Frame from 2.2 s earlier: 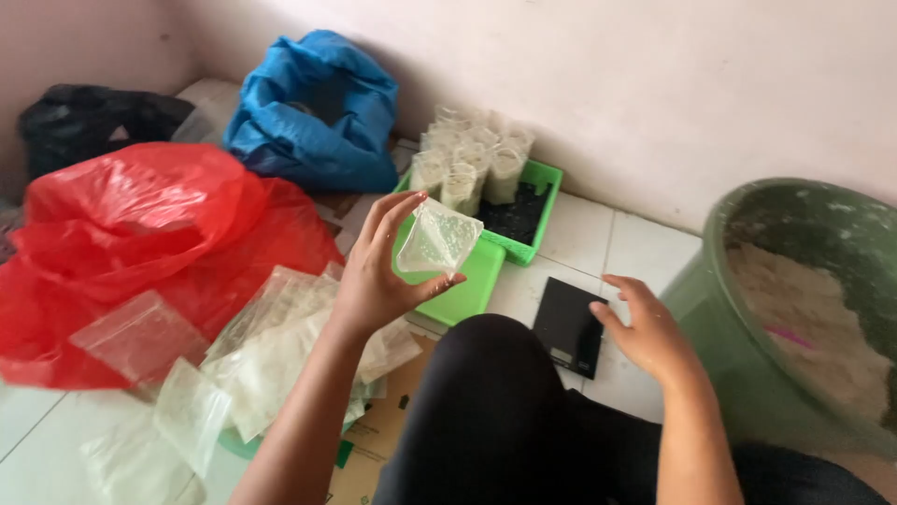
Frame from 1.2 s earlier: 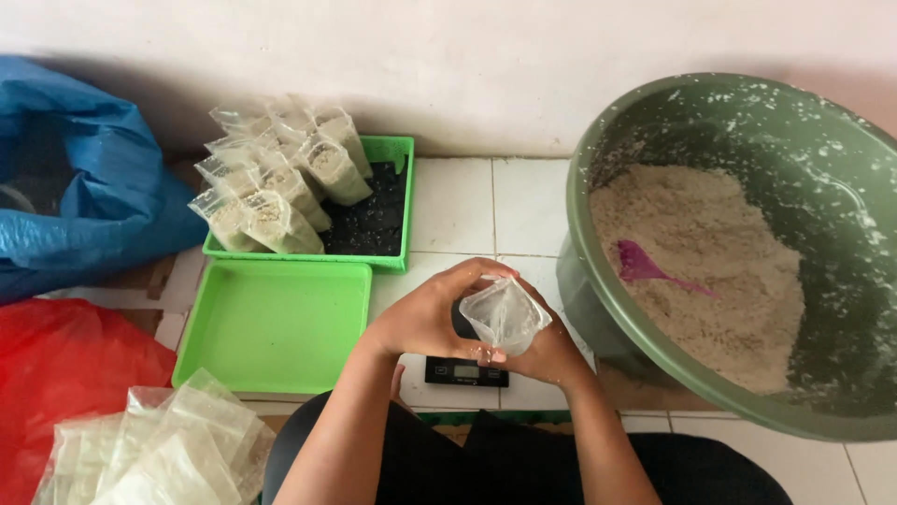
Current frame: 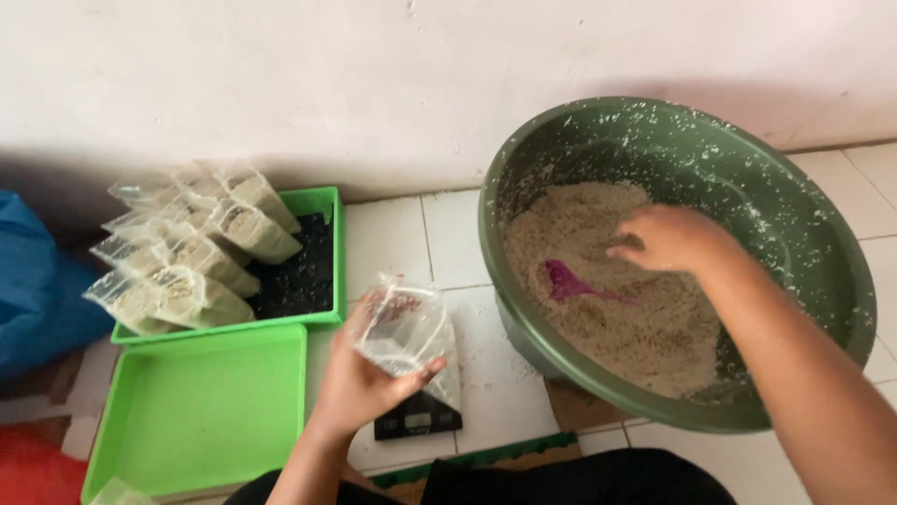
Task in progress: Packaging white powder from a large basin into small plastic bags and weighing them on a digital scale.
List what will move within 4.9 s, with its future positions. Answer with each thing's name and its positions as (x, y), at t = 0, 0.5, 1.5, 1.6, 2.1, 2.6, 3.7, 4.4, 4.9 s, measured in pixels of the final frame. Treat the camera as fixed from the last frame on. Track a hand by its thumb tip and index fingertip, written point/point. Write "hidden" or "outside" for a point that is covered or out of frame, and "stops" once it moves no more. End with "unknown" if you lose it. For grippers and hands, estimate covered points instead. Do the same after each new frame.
small clear plastic bag: (412, 339) (594, 202) (586, 213) (587, 213) (597, 208) (617, 237) (604, 220) (595, 223) (598, 226)
purple plastic scoop: (576, 286) (573, 289) (581, 302) (584, 301) (645, 240) (698, 197) (664, 190) (611, 269) (594, 294)
left hand: (441, 365)/(407, 288) (613, 224)/(585, 167) (600, 244)/(575, 188) (602, 243)/(576, 187) (602, 244)/(592, 182) (610, 283)/(611, 211) (609, 256)/(586, 196) stops
right hand: (614, 257)/(618, 243) (580, 303)/(590, 301) (584, 299)/(588, 304) (585, 300)/(594, 305) (662, 238)/(669, 252) (727, 209)/(748, 238) (697, 196)/(693, 204) (637, 269)/(634, 266) (591, 297)/(598, 296)

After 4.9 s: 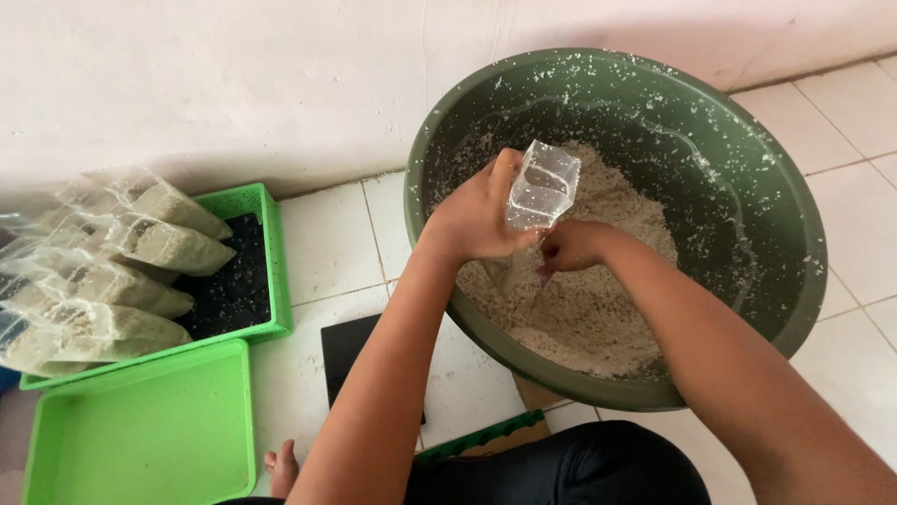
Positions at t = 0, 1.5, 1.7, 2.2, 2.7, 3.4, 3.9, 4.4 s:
small clear plastic bag: (535, 201) (543, 209) (539, 197) (527, 181) (520, 169) (510, 159) (543, 191) (543, 207)
purple plastic scoop: (547, 271) (578, 188) (555, 183) (622, 135) (553, 231) (558, 260) (612, 181) (623, 155)
left hand: (545, 231)/(526, 168) (543, 250)/(520, 182) (554, 235)/(503, 177) (540, 214)/(492, 153) (538, 189)/(487, 131) (536, 170)/(474, 122) (549, 229)/(528, 172) (550, 246)/(523, 178)
right hand: (544, 275)/(553, 272) (609, 187)/(625, 203) (593, 181)/(608, 207) (659, 153)/(663, 160) (577, 238)/(584, 241) (557, 267)/(577, 262) (636, 180)/(654, 203) (656, 159)/(678, 186)

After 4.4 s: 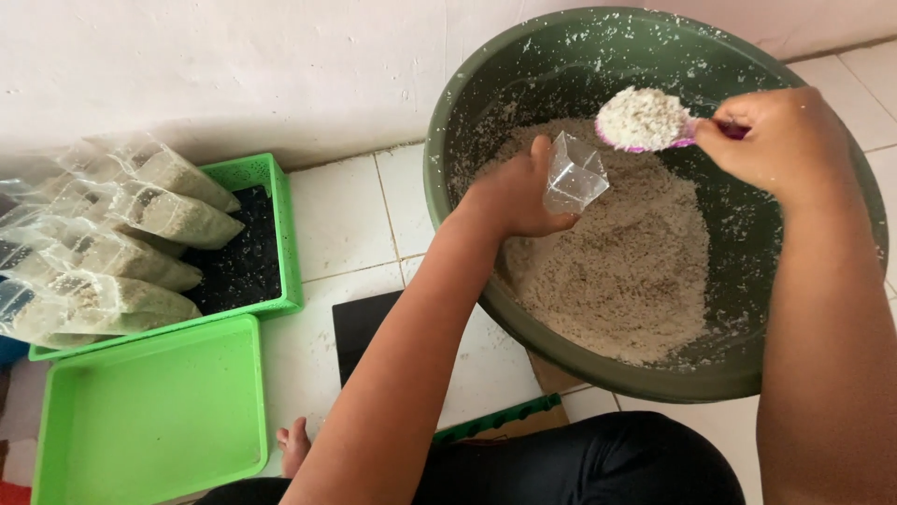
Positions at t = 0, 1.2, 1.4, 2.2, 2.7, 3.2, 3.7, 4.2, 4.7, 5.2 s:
small clear plastic bag: (569, 182) (557, 159) (557, 155) (560, 163) (562, 174) (557, 167) (557, 163) (554, 160) (544, 152) (560, 169)
purple plastic scoop: (659, 126) (597, 227) (568, 270) (637, 168) (641, 123) (595, 145) (646, 117) (577, 226) (577, 242) (639, 116)
left hand: (575, 225)/(547, 151) (573, 190)/(529, 130) (571, 185)/(528, 130) (571, 199)/(532, 117) (567, 216)/(537, 136) (562, 202)/(523, 123) (566, 202)/(531, 131) (569, 192)/(527, 139) (562, 177)/(514, 128) (567, 204)/(536, 126)
right hand: (696, 131)/(719, 162) (629, 227)/(639, 222) (580, 266)/(590, 257) (665, 173)/(666, 182) (682, 134)/(699, 170) (629, 134)/(655, 163) (688, 122)/(697, 146) (604, 225)/(611, 225) (596, 234)/(601, 240) (675, 134)/(671, 144)

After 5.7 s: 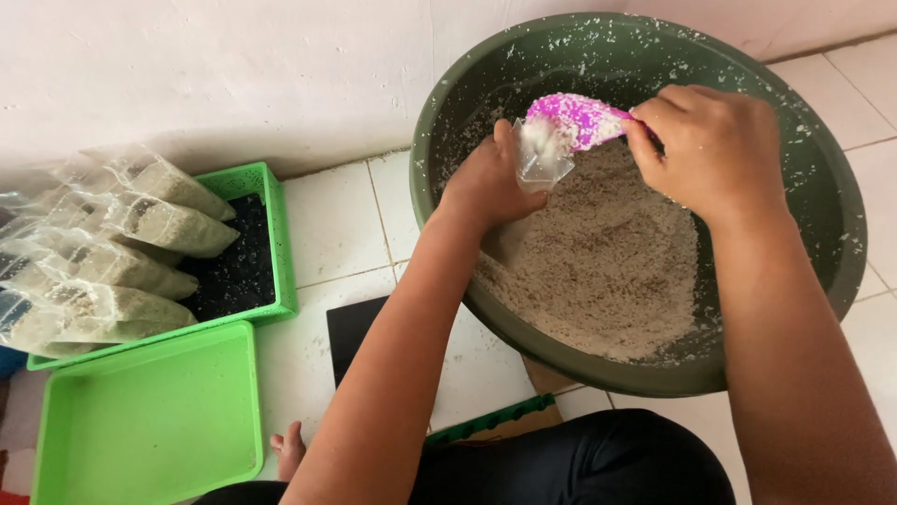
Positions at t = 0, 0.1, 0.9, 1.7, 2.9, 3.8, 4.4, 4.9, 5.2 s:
small clear plastic bag: (540, 166) (539, 166) (548, 173) (542, 164) (569, 143) (325, 276) (344, 256) (341, 256) (348, 262)
purple plastic scoop: (590, 122) (592, 110) (604, 128) (563, 270) (577, 264) stops
left hand: (544, 199)/(514, 143) (547, 198)/(511, 128) (550, 215)/(535, 147) (558, 192)/(519, 141) (394, 189)/(396, 157) (298, 267)/(308, 273) (321, 261)/(319, 246) (315, 261)/(317, 262) (321, 264)/(321, 256)
right hand: (629, 111)/(644, 126) (638, 100)/(650, 117) (643, 133)/(645, 131) (567, 245)/(568, 235) (617, 134)/(610, 130) (340, 264)/(337, 274) (365, 252)/(357, 240) (375, 246)/(363, 246) (374, 247)/(364, 244)

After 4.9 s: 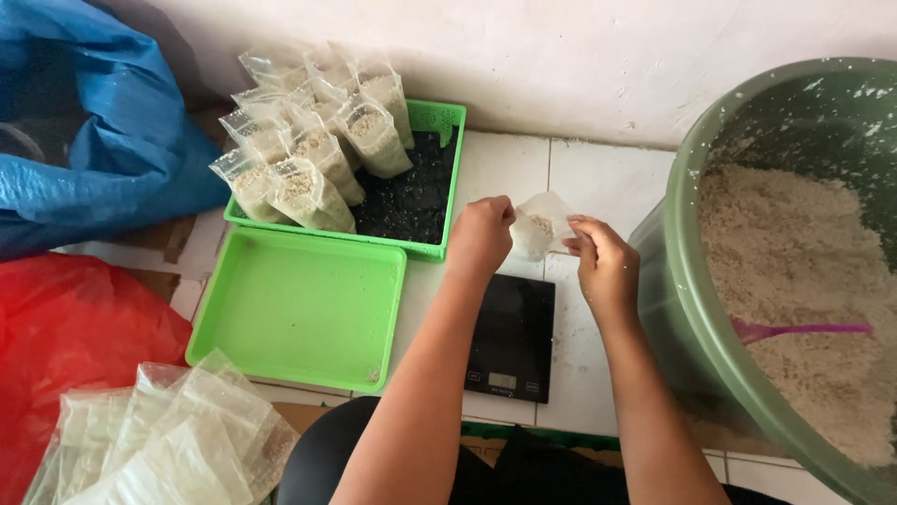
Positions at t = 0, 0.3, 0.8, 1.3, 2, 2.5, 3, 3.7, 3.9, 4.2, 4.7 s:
small clear plastic bag: (537, 227) (537, 235) (540, 236) (540, 287) (519, 343) (519, 339) (519, 339) (519, 339) (521, 341) (511, 339) (449, 310)
left hand: (506, 222)/(508, 223) (503, 226)/(507, 219) (509, 231)/(509, 235) (514, 267)/(513, 268) (492, 327)/(493, 323) (467, 351)/(463, 332) (450, 363)/(457, 344) (485, 342)/(486, 310) (505, 347)/(509, 319) (498, 321)/(503, 309) (422, 293)/(422, 296)
right hand: (584, 232)/(572, 228) (581, 233)/(574, 226) (578, 235)/(571, 236) (596, 289)/(590, 289) (569, 350)/(565, 345) (581, 389)/(581, 363) (575, 392)/(569, 381) (561, 408)/(553, 377) (550, 377)/(557, 361) (540, 356)/(538, 352) (561, 411)/(548, 389)

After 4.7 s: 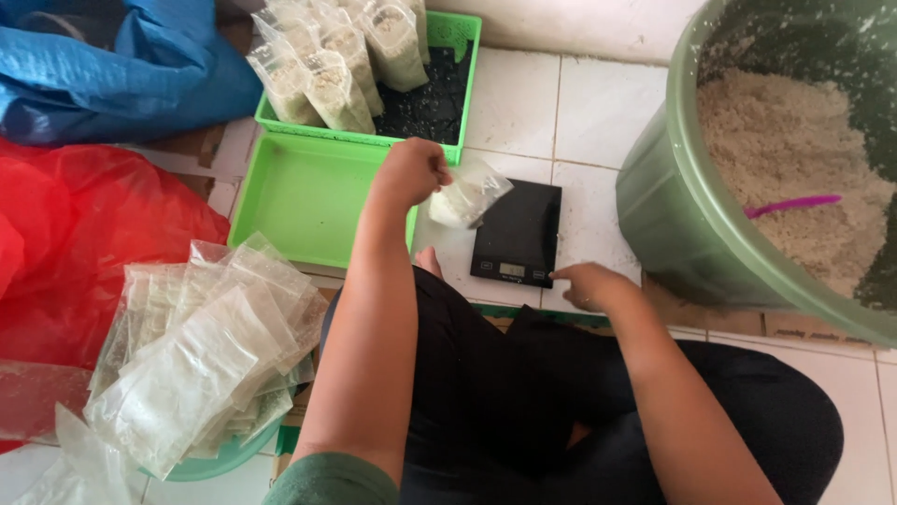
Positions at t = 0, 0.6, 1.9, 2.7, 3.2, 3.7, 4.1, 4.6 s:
small clear plastic bag: (467, 194) (442, 201) (445, 201) (445, 201) (445, 201) (486, 182) (529, 213) (533, 214)
left hand: (442, 179)/(443, 180) (407, 192)/(413, 195) (432, 113)/(434, 100) (474, 127)/(469, 112) (417, 177)/(409, 173) (462, 163)/(456, 171) (519, 186)/(513, 192) (547, 184)/(513, 183)
right hand: (563, 287)/(552, 274) (574, 311)/(545, 277) (573, 300)/(542, 270) (559, 309)/(541, 270) (550, 270)/(539, 236) (554, 233)/(551, 193) (565, 212)/(564, 206) (581, 222)/(577, 202)

